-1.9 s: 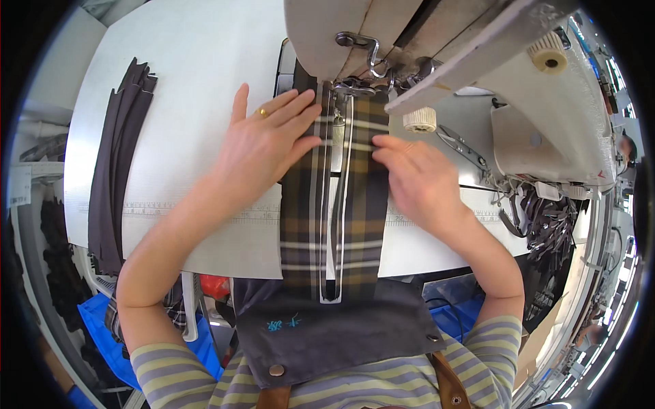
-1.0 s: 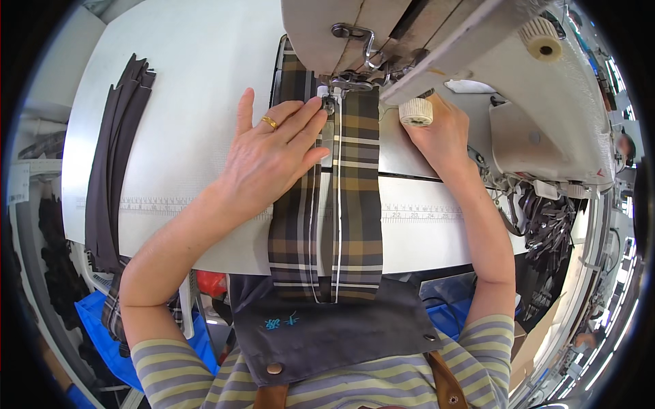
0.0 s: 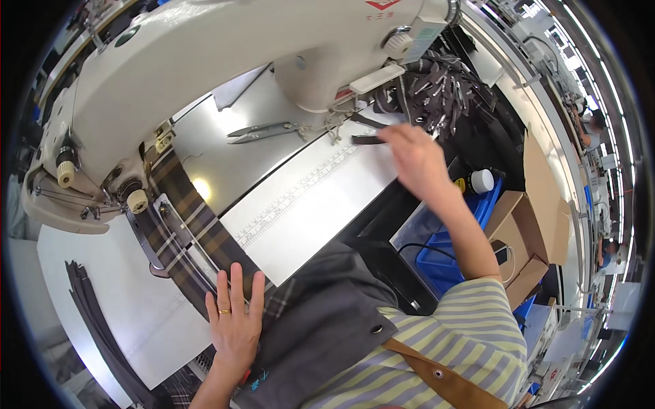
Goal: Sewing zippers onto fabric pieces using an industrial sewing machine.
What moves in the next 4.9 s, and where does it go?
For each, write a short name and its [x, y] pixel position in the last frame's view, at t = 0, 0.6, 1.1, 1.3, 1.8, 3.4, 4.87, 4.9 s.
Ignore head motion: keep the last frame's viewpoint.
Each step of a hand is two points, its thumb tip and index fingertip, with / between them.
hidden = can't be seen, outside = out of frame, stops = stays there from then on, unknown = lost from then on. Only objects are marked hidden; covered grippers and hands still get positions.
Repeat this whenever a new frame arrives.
plaid fabric panel: [200, 240] [192, 255] [192, 255] [192, 255] [192, 255] [209, 254] [205, 240] [207, 240]
dark metal-toothed zipper: [370, 140] [265, 283] [250, 265] [234, 301] [207, 253] [212, 252] [220, 240] [221, 239]
left hand: [252, 303]/[257, 276] [263, 297]/[278, 291] [286, 356]/[291, 335] [249, 332]/[251, 287] [220, 304]/[220, 307] [172, 234]/[170, 214] [81, 289]/[80, 297] [83, 286]/[83, 294]
right hand: [395, 147]/[384, 135] [282, 278]/[254, 273] [249, 199]/[220, 200] [237, 285]/[200, 289] [198, 213]/[172, 217] [199, 209]/[181, 210] [201, 206]/[185, 202] [202, 205]/[186, 202]

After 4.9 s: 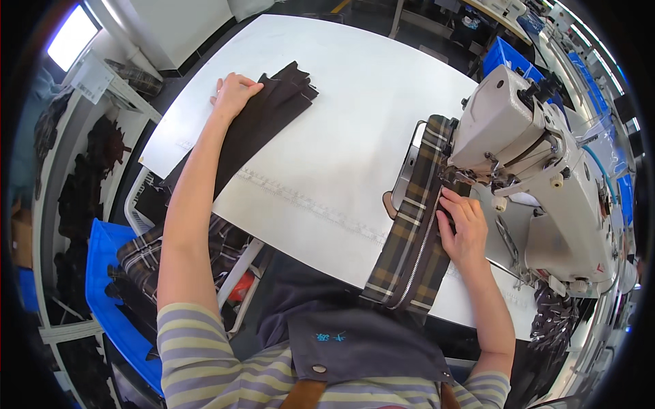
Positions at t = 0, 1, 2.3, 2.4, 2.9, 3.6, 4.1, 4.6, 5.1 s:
plaid fabric panel: [418, 230] [406, 239] [417, 262] [417, 261] [419, 261] [419, 260] [420, 257] [421, 247] [422, 247]
dark metal-toothed zipper: [425, 242] [417, 240] [415, 240] [416, 241] [417, 240] [414, 240] stops
dark fabric strip: [246, 131] [350, 237] [390, 234] [390, 233] [391, 232] [391, 235] [390, 236] [387, 231] [387, 229]
left hand: [261, 86]/[248, 87] [347, 203]/[375, 189] [400, 194]/[424, 188] [400, 194]/[424, 189] [403, 194]/[426, 188] [390, 200]/[428, 193] [395, 197]/[426, 192] [383, 188]/[427, 184] [390, 186]/[429, 184]
right hand: [442, 213]/[444, 201] [434, 212]/[439, 201] [428, 218]/[436, 204] [429, 218]/[436, 204] [430, 217]/[437, 203] [428, 217]/[437, 203] [427, 214]/[433, 191] [475, 247]/[491, 222] [620, 278]/[616, 272]

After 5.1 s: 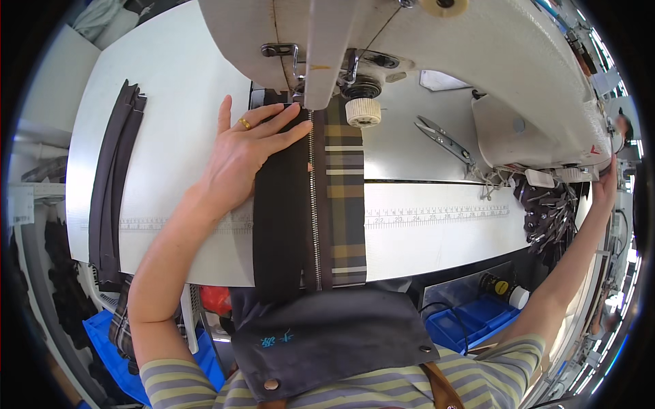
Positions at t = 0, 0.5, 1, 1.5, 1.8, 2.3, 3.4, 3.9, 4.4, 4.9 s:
dark metal-toothed zipper: [314, 194] [316, 194] [316, 195] [317, 194] [318, 195] [318, 193] [317, 196] [316, 203] [317, 212] [326, 209]
dark fabric strip: [279, 199] [282, 198] [281, 199] [283, 199] [283, 200] [283, 202] [283, 205] [282, 209] [285, 214] [287, 213]
left hand: [261, 148]/[305, 122] [261, 147]/[308, 121] [260, 147]/[306, 120] [258, 152]/[309, 121] [258, 151]/[308, 120] [291, 158]/[306, 123] [263, 138]/[304, 119] [259, 143]/[304, 116] [285, 279]/[297, 257] [290, 280]/[297, 263]
right hand: [613, 153]/[606, 145] [612, 166]/[606, 154] [356, 140]/[335, 118] [372, 114]/[368, 103] [370, 108]/[377, 108] [391, 104]/[398, 109] [351, 142]/[344, 127] [392, 148]/[393, 122] [333, 286]/[313, 282] [326, 286]/[314, 276]

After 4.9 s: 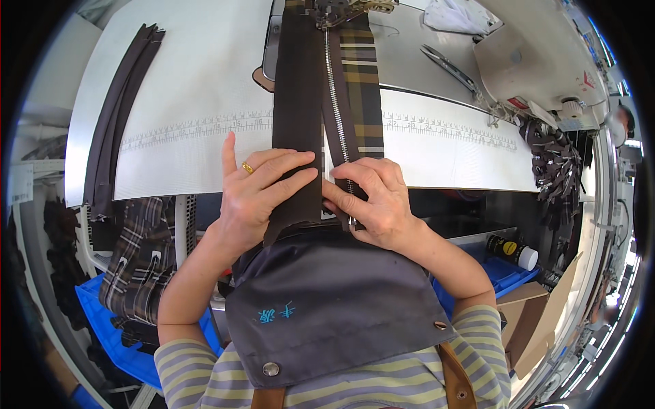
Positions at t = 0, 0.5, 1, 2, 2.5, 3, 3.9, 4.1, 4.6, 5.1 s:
plaid fabric panel: [360, 107] [362, 107] [362, 109] [354, 100] [355, 99] [355, 93] [329, 126] [328, 120] [325, 100] [325, 92]
dark metal-toothed zipper: [337, 115] [337, 115] [335, 117] [328, 106] [329, 105] [329, 99] [326, 58] [327, 51] [327, 41] [328, 39]
dark fabric strip: [298, 115] [299, 114] [300, 116] [299, 111] [300, 118] [303, 112] [296, 37] [295, 29] [298, 25] [295, 15]
left hand: [296, 189]/[305, 171] [306, 196]/[312, 172] [289, 192]/[310, 168] [275, 197]/[307, 173] [311, 87]/[313, 55] [307, 76]/[315, 55] [314, 78]/[321, 45] [311, 73]/[315, 45] [308, 69]/[319, 51] [307, 49]/[318, 39]
right hand: [335, 204]/[324, 185] [339, 203]/[324, 184] [339, 220]/[339, 214] [341, 200]/[321, 168] [349, 205]/[327, 186] [341, 198]/[326, 165] [337, 121]/[326, 90] [337, 101]/[326, 72] [346, 80]/[330, 58] [346, 66]/[332, 49]

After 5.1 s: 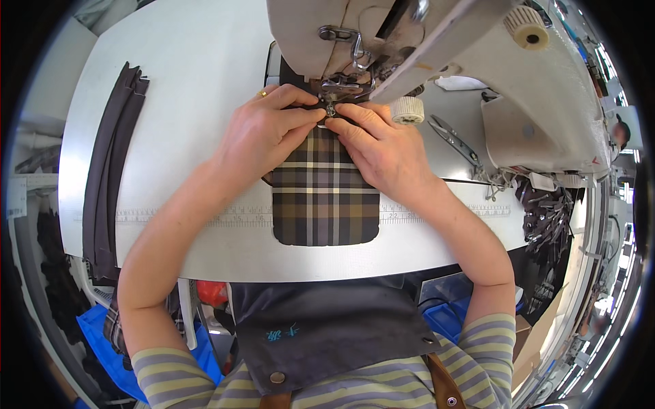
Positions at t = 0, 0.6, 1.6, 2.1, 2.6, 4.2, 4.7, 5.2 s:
plaid fabric panel: [325, 174] [325, 168] [322, 176] [323, 173] [327, 173] [320, 157] [315, 170] [318, 171]
dark fabric strip: [294, 78] [294, 79] [292, 75] [293, 70] [297, 70] [289, 95] [298, 84] [296, 85]
left hand: [307, 122]/[319, 110] [305, 122]/[319, 110] [306, 120]/[313, 105] [309, 109]/[314, 98] [318, 110]/[319, 99] [312, 104]/[312, 99] [305, 118]/[311, 110] [304, 120]/[313, 113]
right hand: [348, 139]/[334, 121] [363, 103]/[354, 100] [326, 118]/[327, 113] [327, 114]/[334, 107] [325, 115]/[338, 106] [331, 211]/[324, 192] [336, 166]/[333, 152] [347, 136]/[327, 119]

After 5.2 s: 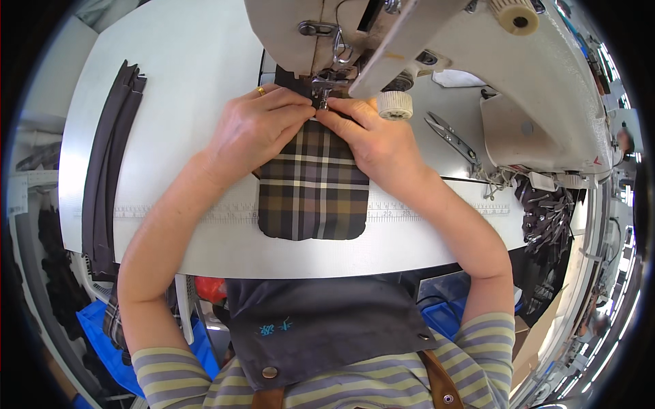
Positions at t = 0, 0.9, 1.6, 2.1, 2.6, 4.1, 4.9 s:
plaid fabric panel: [313, 169] [311, 159] [310, 158] [311, 144] [280, 95] [296, 189] [298, 191]
dark metal-toothed zipper: [321, 102] hidden hidden hidden [175, 58] [327, 193] [329, 194]
dark fabric strip: [292, 82] [287, 73] [289, 72] [292, 82] [175, 86] [353, 203] [354, 204]
left hand: [299, 117]/[308, 110] [289, 106]/[307, 99] [285, 104]/[306, 98] [256, 6]/outside [105, 90]/[117, 70] [301, 107]/[306, 87] [308, 135]/[309, 116]
right hand: [343, 134]/[322, 116] [349, 125]/[327, 105] [348, 119]/[324, 101] [347, 117]/[327, 102] [323, 154]/[308, 141] [344, 141]/[331, 128] [347, 147]/[333, 131]

